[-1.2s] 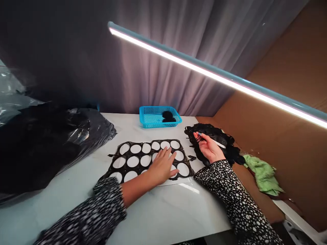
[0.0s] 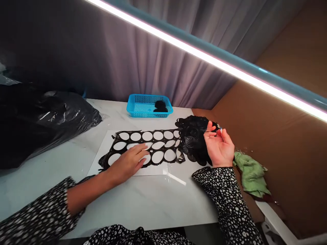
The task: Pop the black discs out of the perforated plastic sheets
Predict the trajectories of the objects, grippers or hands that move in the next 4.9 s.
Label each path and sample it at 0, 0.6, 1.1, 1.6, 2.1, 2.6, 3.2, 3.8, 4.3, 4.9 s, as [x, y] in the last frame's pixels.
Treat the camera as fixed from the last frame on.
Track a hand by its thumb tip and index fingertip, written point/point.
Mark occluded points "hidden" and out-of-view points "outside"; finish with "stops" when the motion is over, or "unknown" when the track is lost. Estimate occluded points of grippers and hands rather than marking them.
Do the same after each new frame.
silver craft knife: [219, 131] [154, 163] [155, 170] [186, 140] [142, 167] [137, 191] [170, 141] [141, 151] [141, 152] [142, 155]
black perforated plastic sheet: [143, 148] [140, 151] [139, 151] [140, 151] [140, 151] [140, 152] [137, 152] [142, 151] stops
left hand: [148, 160]/[154, 155] [134, 179]/[141, 169] [133, 180]/[140, 170] [129, 182]/[138, 168] [120, 185]/[126, 172] [119, 187]/[126, 173] [116, 179]/[123, 166] [125, 169]/[129, 156] stops
right hand: [223, 127]/[224, 129] [140, 166]/[144, 169] [142, 169]/[143, 171] [172, 136]/[174, 141] [128, 170]/[130, 173] [129, 173]/[129, 178] [156, 137]/[159, 138] [129, 154]/[134, 157] [129, 154]/[133, 157] [139, 146]/[138, 149]

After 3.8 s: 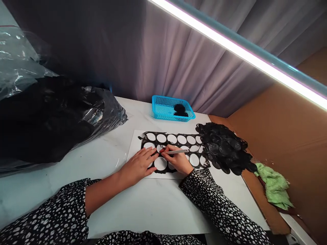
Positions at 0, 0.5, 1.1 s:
right hand: [163, 153]/[167, 156] [163, 153]/[166, 156] [170, 146]/[169, 149]

